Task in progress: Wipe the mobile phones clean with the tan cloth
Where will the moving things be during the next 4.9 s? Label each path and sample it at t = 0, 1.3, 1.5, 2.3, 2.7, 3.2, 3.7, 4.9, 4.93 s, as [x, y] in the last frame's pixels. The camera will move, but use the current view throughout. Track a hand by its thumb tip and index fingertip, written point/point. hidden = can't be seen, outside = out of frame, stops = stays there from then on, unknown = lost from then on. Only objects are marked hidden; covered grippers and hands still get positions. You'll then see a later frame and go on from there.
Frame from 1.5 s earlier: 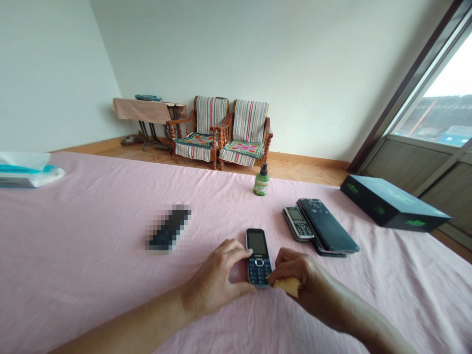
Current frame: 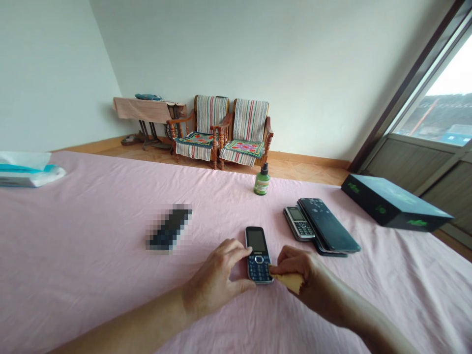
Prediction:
tan cloth: [291, 281] [271, 284] [271, 284] [291, 280] [292, 283] [292, 279] [283, 285] [275, 287] [277, 285]
left hand: [251, 286]/[257, 254] [249, 284]/[257, 255] [251, 283]/[257, 255] [252, 285]/[257, 253] [251, 284]/[257, 253] [251, 284]/[256, 253] [252, 283]/[258, 254] [250, 274]/[259, 255] [250, 275]/[259, 255]
right hand: [277, 277]/[272, 297] [264, 278]/[257, 295] [263, 278]/[257, 295] [289, 280]/[275, 292] [287, 284]/[272, 297] [282, 278]/[270, 289] [274, 277]/[265, 295] [268, 281]/[253, 294] [269, 281]/[255, 294]

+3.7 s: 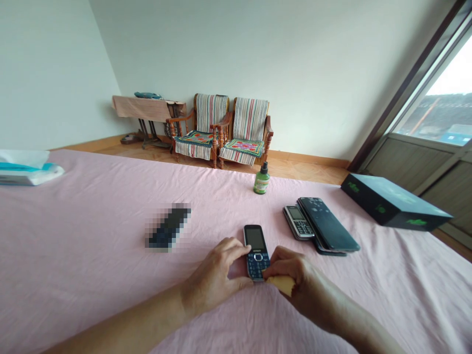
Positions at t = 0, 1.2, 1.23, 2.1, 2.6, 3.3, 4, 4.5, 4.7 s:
tan cloth: [282, 284] [274, 286] [276, 284] [279, 276] [277, 290] [292, 282] [268, 291] [275, 272] [275, 273]
right hand: [273, 277]/[265, 294] [267, 280]/[253, 293] [268, 280]/[254, 293] [270, 277]/[259, 290] [267, 282]/[256, 297] [277, 280]/[267, 294] [263, 287]/[244, 293] [266, 268]/[253, 264] [265, 270]/[250, 267]

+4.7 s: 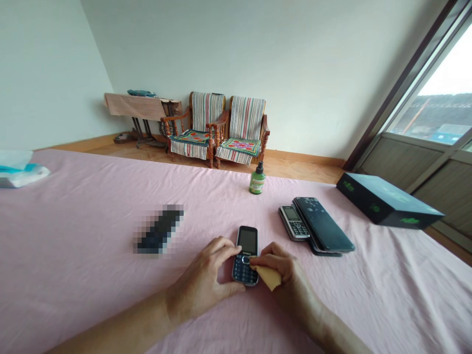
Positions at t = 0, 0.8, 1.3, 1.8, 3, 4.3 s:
tan cloth: [269, 277] [263, 284] [255, 283] [258, 280] [248, 272] [246, 245]
left hand: [239, 287]/[247, 255] [237, 285]/[247, 252] [239, 287]/[247, 257] [242, 288]/[246, 256] [238, 287]/[244, 254] [239, 290]/[239, 247]
right hand: [259, 274]/[244, 272] [262, 283]/[244, 281] [256, 276]/[241, 281] [260, 277]/[240, 272] [252, 275]/[234, 278] [249, 243]/[231, 243]

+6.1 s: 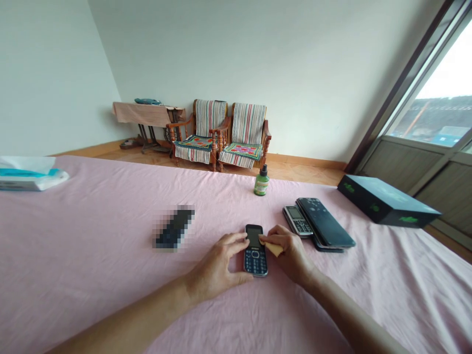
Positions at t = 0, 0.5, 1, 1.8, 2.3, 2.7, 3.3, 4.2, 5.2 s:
tan cloth: [274, 249] [273, 259] [286, 261] [277, 280] [277, 279] [282, 279] [280, 277] [270, 282] [272, 274]
right hand: [266, 242]/[256, 240] [267, 253]/[256, 253] [269, 259]/[262, 257] [267, 271]/[253, 272] [272, 272]/[258, 277] [273, 272]/[259, 274] [271, 266]/[258, 271] [275, 277]/[257, 271] [266, 268]/[252, 263]

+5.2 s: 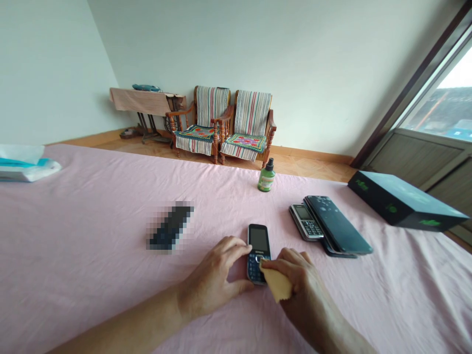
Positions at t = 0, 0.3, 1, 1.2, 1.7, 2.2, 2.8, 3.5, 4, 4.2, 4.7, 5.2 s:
tan cloth: [277, 283] [277, 282] [281, 280] [280, 279] [276, 273] [271, 272] [271, 274] [271, 284] [270, 287] [266, 281] [264, 283] [279, 273]
right hand: [271, 275]/[255, 269] [270, 275]/[255, 272] [275, 273]/[261, 274] [276, 270]/[260, 267] [275, 269]/[258, 262] [269, 265]/[252, 256] [267, 265]/[250, 254] [270, 273]/[249, 263] [269, 272]/[248, 262] [266, 270]/[249, 265] [264, 271]/[248, 267] [283, 274]/[264, 266]

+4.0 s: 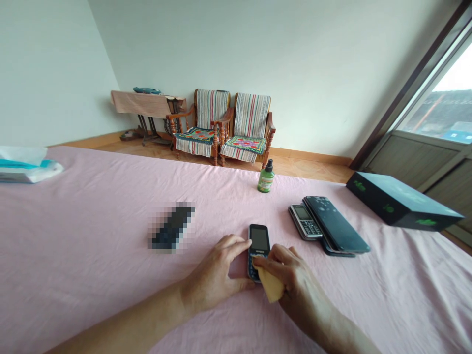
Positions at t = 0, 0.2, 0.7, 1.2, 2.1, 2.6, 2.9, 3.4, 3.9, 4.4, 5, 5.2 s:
tan cloth: [271, 284] [266, 278] [265, 280] [279, 271] [268, 273] [280, 261] [277, 268] [269, 290] [272, 296] [274, 286] [285, 260] [283, 261]
left hand: [254, 285]/[259, 244] [255, 285]/[258, 244] [253, 285]/[258, 244] [248, 281]/[258, 246] [245, 275]/[258, 248] [248, 280]/[257, 246] [252, 286]/[255, 247] [249, 279]/[256, 247] [247, 277]/[256, 247] [250, 281]/[257, 246] [253, 283]/[257, 249] [251, 279]/[255, 261]
right hand: [269, 270]/[248, 260] [267, 268]/[250, 263] [264, 269]/[248, 265] [283, 272]/[264, 264] [271, 264]/[254, 258] [280, 269]/[264, 259] [272, 270]/[259, 264] [267, 279]/[255, 280] [263, 281]/[254, 285] [274, 280]/[259, 283] [283, 270]/[265, 244] [277, 266]/[262, 242]

